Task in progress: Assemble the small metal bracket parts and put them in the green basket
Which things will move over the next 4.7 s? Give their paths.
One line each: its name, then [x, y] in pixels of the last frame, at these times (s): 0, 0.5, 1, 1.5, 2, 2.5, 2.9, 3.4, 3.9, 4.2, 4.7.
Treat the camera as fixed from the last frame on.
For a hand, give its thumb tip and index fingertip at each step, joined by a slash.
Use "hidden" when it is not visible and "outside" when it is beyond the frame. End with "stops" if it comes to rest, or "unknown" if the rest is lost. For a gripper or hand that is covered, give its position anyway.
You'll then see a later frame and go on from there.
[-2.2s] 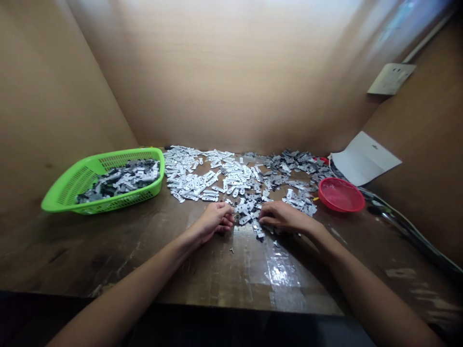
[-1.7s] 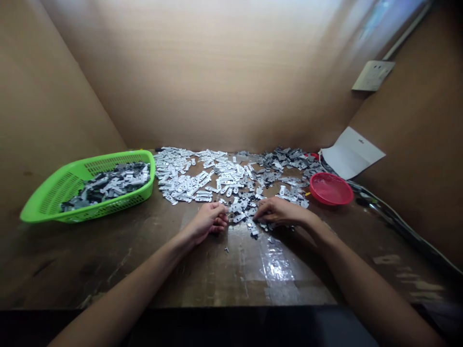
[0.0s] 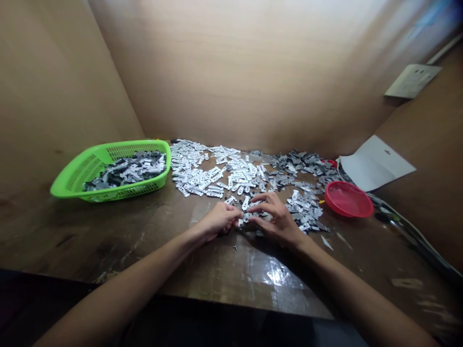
right hand: [253, 217]/[250, 212] [262, 204]/[253, 201] [267, 202]/[255, 192] [260, 206]/[258, 204] [270, 203]/[264, 202] [264, 212]/[262, 208] [281, 197]/[273, 195] [259, 216]/[257, 211] [259, 215]/[257, 213] [271, 200]/[266, 193] [277, 196]/[279, 181]

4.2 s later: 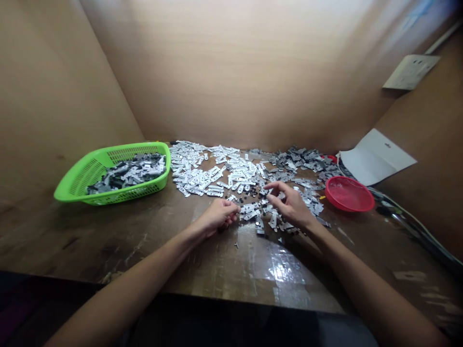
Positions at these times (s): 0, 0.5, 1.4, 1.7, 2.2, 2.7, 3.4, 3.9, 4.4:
grey metal bracket base: [239, 209] [240, 211] [243, 213] [243, 212] [244, 212] [245, 211] [248, 206] [247, 202] hidden
silver metal bracket plate: hidden hidden [257, 204] [254, 207] [253, 208] [251, 207] [251, 204] [248, 201] hidden
left hand: [242, 209]/[238, 215] [243, 211]/[239, 215] [244, 212]/[240, 217] [244, 212]/[241, 218] [244, 212]/[240, 217] [246, 209]/[241, 215] [247, 207]/[243, 211] [243, 202]/[236, 207] [153, 156]/[159, 154]
right hand: [270, 197]/[265, 191] [277, 193]/[278, 178] [265, 202]/[263, 201] [261, 204]/[260, 206] [260, 203]/[260, 205] [260, 204]/[261, 204] [261, 202]/[264, 209] [261, 201]/[258, 201] [283, 186]/[281, 179]

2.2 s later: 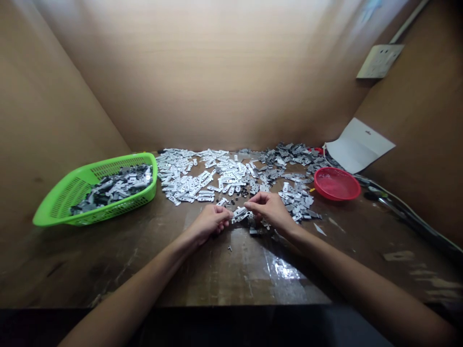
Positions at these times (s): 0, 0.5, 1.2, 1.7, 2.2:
grey metal bracket base: [234, 215] [234, 213] [237, 208] [235, 205] hidden
left hand: [234, 215]/[231, 219] [235, 212]/[231, 218] [236, 209]/[233, 214] [230, 205]/[225, 211] [133, 170]/[141, 166]
right hand: [248, 204]/[249, 206] [249, 204]/[250, 204] [249, 203]/[254, 210] [248, 201]/[246, 202] [271, 184]/[269, 177]

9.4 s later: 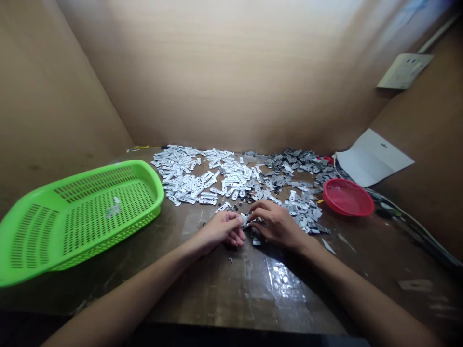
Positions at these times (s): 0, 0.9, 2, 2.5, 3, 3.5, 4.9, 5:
grey metal bracket base: [244, 221] [242, 220] [239, 221] [238, 221] [233, 211] [235, 212] [241, 223] [241, 223]
left hand: [247, 219]/[246, 226] [244, 216]/[240, 222] [241, 219]/[238, 224] [242, 220]/[238, 225] [234, 211]/[233, 216] [236, 212]/[233, 217] [243, 223]/[243, 228] [243, 223]/[242, 228]
right hand: [255, 223]/[252, 222] [260, 209]/[263, 219] [264, 210]/[263, 209] [265, 211]/[261, 210] [254, 215]/[248, 214] [256, 215]/[253, 213] [247, 223]/[246, 221] [249, 223]/[246, 220]

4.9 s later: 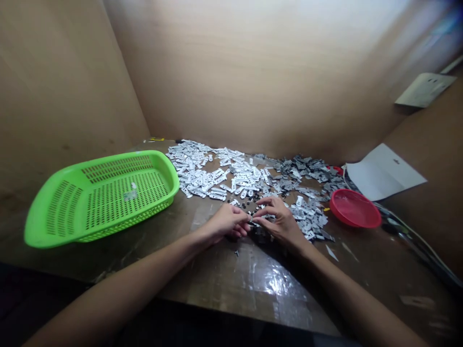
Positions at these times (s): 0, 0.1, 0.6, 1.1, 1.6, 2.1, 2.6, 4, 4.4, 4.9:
silver metal bracket plate: hidden hidden hidden hidden hidden hidden hidden [289, 194] [276, 193] [261, 214]
right hand: [257, 219]/[255, 217] [258, 220]/[255, 216] [259, 221]/[255, 219] [273, 206]/[269, 205] [278, 206]/[274, 205] [276, 208]/[275, 207] [281, 203]/[277, 198] [293, 196]/[287, 194] [286, 197]/[282, 192] [271, 212]/[270, 210]

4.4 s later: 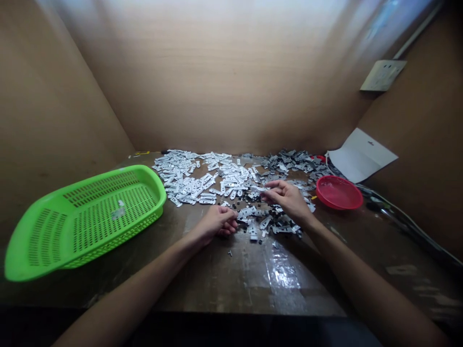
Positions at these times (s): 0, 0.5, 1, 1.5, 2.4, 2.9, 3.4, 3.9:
grey metal bracket base: [239, 220] [240, 219] [240, 219] [239, 219] [242, 211] [168, 164] [131, 220] [131, 220]
silver metal bracket plate: [259, 190] [247, 212] [246, 214] [245, 212] [245, 208] [169, 165] [132, 219] [132, 219]
left hand: [240, 215]/[236, 221] [241, 216]/[238, 222] [240, 217]/[238, 222] [240, 216]/[238, 221] [241, 211]/[236, 216] [173, 177]/[174, 183] [212, 188]/[215, 186] [236, 204]/[236, 207]
right hand: [268, 192]/[266, 188] [256, 209]/[257, 207] [254, 211]/[254, 208] [254, 208]/[254, 207] [252, 205]/[256, 211] [266, 193]/[261, 188] [253, 209]/[248, 195] [251, 219]/[242, 203]

